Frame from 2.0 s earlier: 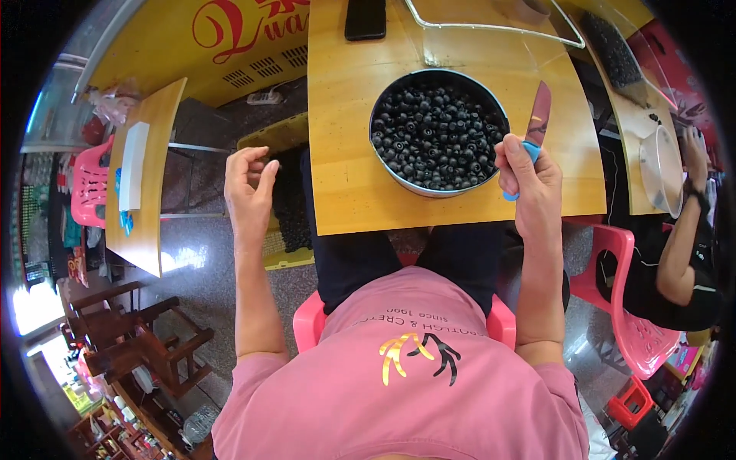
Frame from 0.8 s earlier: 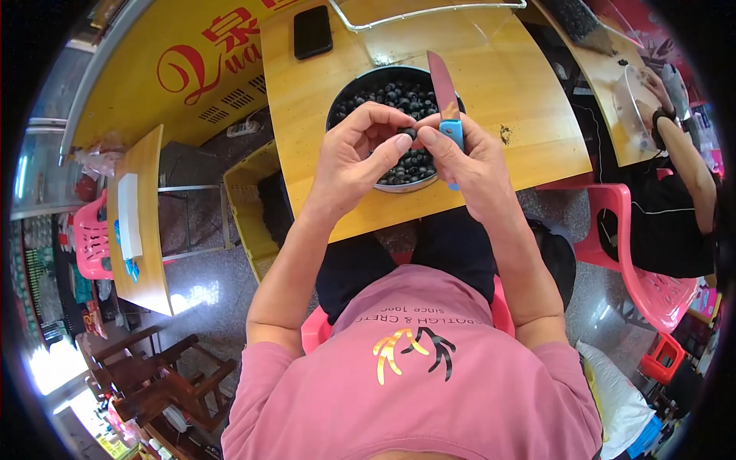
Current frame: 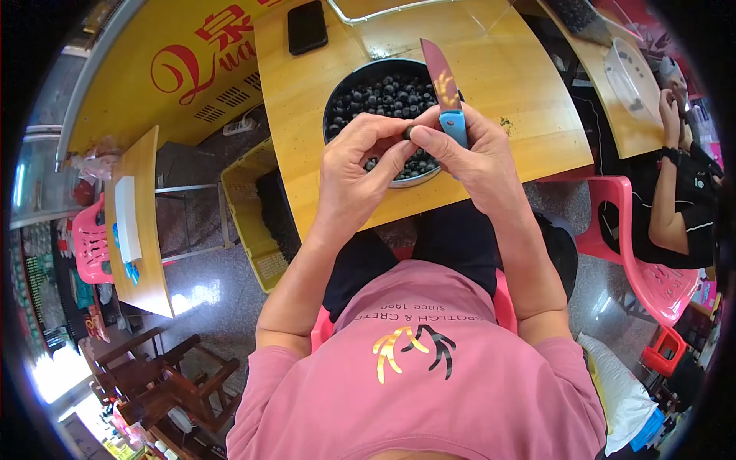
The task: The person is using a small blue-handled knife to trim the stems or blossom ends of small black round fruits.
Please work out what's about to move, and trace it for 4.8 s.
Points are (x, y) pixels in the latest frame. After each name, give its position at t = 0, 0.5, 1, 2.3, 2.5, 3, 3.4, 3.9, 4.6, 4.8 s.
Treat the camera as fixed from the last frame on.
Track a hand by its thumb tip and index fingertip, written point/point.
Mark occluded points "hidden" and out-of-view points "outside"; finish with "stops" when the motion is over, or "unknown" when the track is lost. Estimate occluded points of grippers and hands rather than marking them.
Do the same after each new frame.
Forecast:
small blue-handled knife: (451, 106) (447, 106) (415, 137) (446, 110) (445, 110) (409, 140) (417, 138) (422, 130) (428, 119) (429, 117)
small black round fruit: (411, 132) (405, 134) (403, 128) (402, 136) (405, 139) (395, 131) (398, 133) (401, 134) (406, 154) (401, 144)
left hand: (410, 147)/(411, 129) (403, 144)/(401, 132) (401, 145)/(399, 128) (400, 151)/(399, 130) (402, 151)/(402, 132) (393, 143)/(393, 129) (403, 150)/(399, 131) (400, 149)/(397, 130) (405, 167)/(402, 148) (401, 157)/(399, 141)
right hand: (422, 129)/(418, 125) (426, 126)/(421, 124) (434, 142)/(427, 122) (419, 136)/(413, 136) (420, 130)/(417, 135) (420, 149)/(421, 134) (433, 145)/(429, 127) unknown

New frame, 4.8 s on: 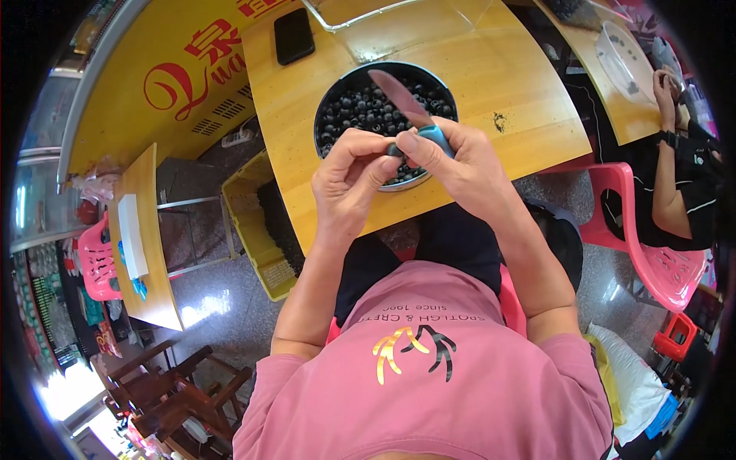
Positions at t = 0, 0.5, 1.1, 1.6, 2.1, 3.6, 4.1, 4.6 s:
small blue-handled knife: (421, 120) (460, 104) (454, 107) (449, 109) (447, 108) (409, 139) (427, 118) (431, 113)
small black round fruit: (394, 149) (258, 169) hidden hidden hidden hidden hidden hidden
small black round fruit: hidden hidden hidden (407, 127) (406, 135) (395, 131) (385, 144) (353, 153)
left hand: (395, 162)/(392, 146) (265, 178)/(255, 169) (408, 122)/(408, 108) (401, 135)/(399, 114) (402, 144)/(399, 129) (392, 143)/(391, 128) (387, 156)/(384, 138) (351, 164)/(351, 144)
right hand: (407, 143)/(408, 150) (438, 116)/(437, 124) unknown

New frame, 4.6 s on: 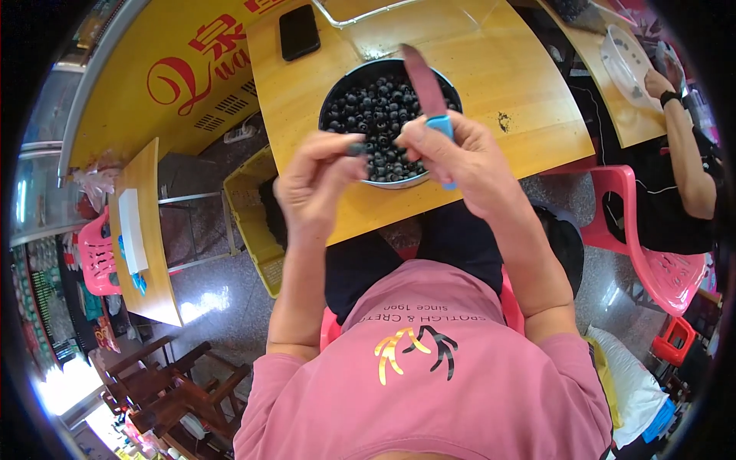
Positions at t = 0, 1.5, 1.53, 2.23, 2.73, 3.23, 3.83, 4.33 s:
small blue-handled knife: (435, 109) (462, 108) (460, 108) (425, 140) (429, 113) (431, 118) (491, 96) (487, 107)
small black round fruit: hidden (422, 135) (422, 136) (412, 132) (410, 155) (401, 145) hidden hidden
left hand: (354, 160)/(354, 140) (415, 146)/(415, 128) (416, 147)/(417, 129) (409, 149)/(409, 130) (406, 160)/(408, 145) (399, 160)/(400, 140) (291, 165)/(283, 150) (431, 149)/(427, 138)
right hand: (415, 127)/(406, 137) (436, 129)/(431, 131) (436, 129)/(431, 131) (438, 144)/(436, 126) (446, 127)/(444, 111) (412, 139)/(409, 146) (473, 101)/(463, 108) (470, 114)/(461, 120)

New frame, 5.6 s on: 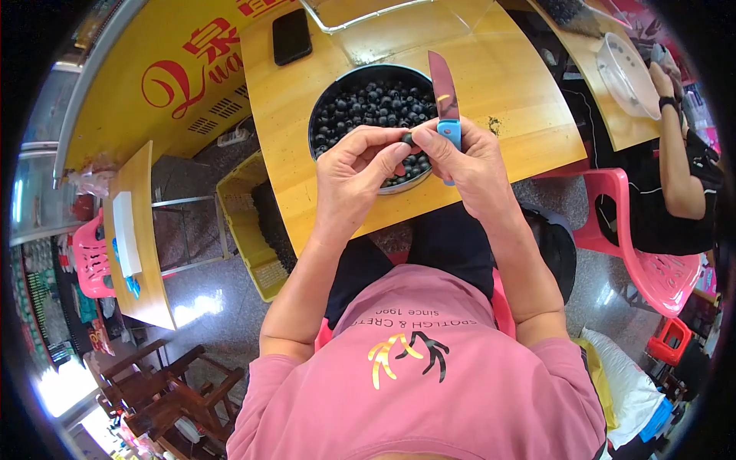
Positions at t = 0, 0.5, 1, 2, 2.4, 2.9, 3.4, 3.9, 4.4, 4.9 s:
small blue-handled knife: (449, 114) (419, 140) (409, 142) (435, 125) (406, 153) (408, 154) (429, 125) (402, 147) (400, 153) (401, 156)
small black round fruit: (408, 138) (394, 136) (395, 141) (396, 151) (394, 145) (394, 147) (395, 147) (392, 145) stops
left hand: (402, 148)/(404, 130) (395, 144)/(399, 133) (397, 146)/(400, 137) (394, 162)/(398, 140) (392, 162)/(392, 142) (395, 162)/(393, 142) (395, 160)/(398, 142) (382, 154)/(386, 140) (386, 156)/(390, 142) (385, 156)/(391, 145)
right hand: (423, 132)/(417, 133) (422, 150)/(425, 135) (424, 148)/(421, 131) (410, 151)/(408, 146) (418, 159)/(419, 142) (425, 153)/(420, 135) (410, 148)/(410, 149) (412, 152)/(409, 137) (419, 153)/(411, 135) (419, 155)/(410, 136)

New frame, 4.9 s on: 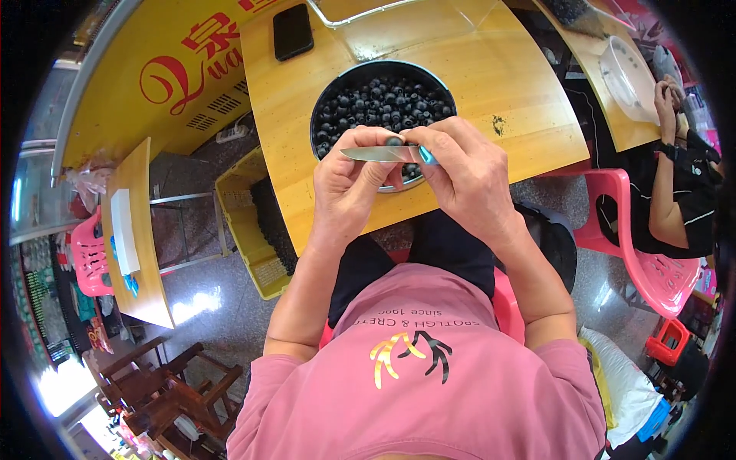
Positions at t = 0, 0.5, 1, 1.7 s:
small blue-handled knife: (405, 154) (425, 118) (447, 109) (498, 117)
small black round fruit: (393, 143) (386, 149) (271, 175) hidden
left hand: (390, 154)/(395, 142) (386, 161)/(387, 146) (284, 184)/(272, 173) (404, 127)/(402, 114)
right hand: (424, 153)/(415, 134) (409, 144)/(402, 139) (424, 127)/(414, 134) (478, 125)/(466, 131)

